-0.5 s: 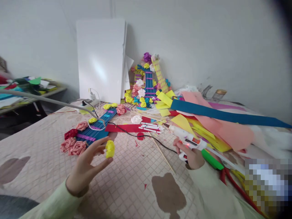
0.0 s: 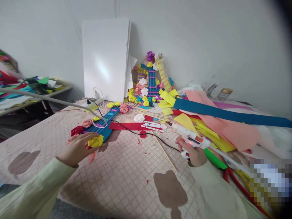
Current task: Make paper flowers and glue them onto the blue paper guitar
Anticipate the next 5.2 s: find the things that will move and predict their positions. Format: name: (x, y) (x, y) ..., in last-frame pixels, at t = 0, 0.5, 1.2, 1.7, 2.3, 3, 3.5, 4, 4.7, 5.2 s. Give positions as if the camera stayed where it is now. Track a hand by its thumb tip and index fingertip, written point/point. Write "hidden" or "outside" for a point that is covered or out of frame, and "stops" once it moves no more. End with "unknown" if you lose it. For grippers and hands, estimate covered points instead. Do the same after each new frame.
white hot glue gun: (192, 137) (192, 137) (192, 138) (191, 138) (191, 139) (193, 138) (200, 134) (209, 131) stops
small red paper circle: (143, 134) (143, 134) (143, 134) (143, 134) (143, 134) (143, 134) (143, 134) (143, 134) (147, 139) (148, 146)
left hand: (100, 144)/(100, 136) (102, 143)/(102, 137) (100, 144)/(100, 140) (99, 145)/(99, 142) (95, 145)/(99, 142) (94, 143)/(98, 142) (121, 146)/(124, 146) (141, 135)/(146, 132) (146, 143)/(148, 136) (147, 146)/(150, 143)
right hand: (180, 140)/(179, 144) (181, 141)/(180, 145) (179, 142)/(179, 145) (179, 142)/(178, 145) (179, 142)/(178, 145) (180, 141)/(179, 144) (188, 137)/(184, 140) (196, 134)/(193, 136) stops

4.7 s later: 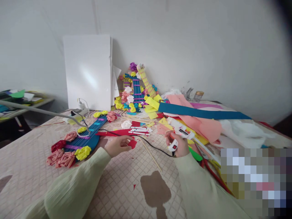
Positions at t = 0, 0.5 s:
small red paper circle: (132, 144) (134, 151)
left hand: (131, 148)/(134, 141) (133, 151)/(136, 148)

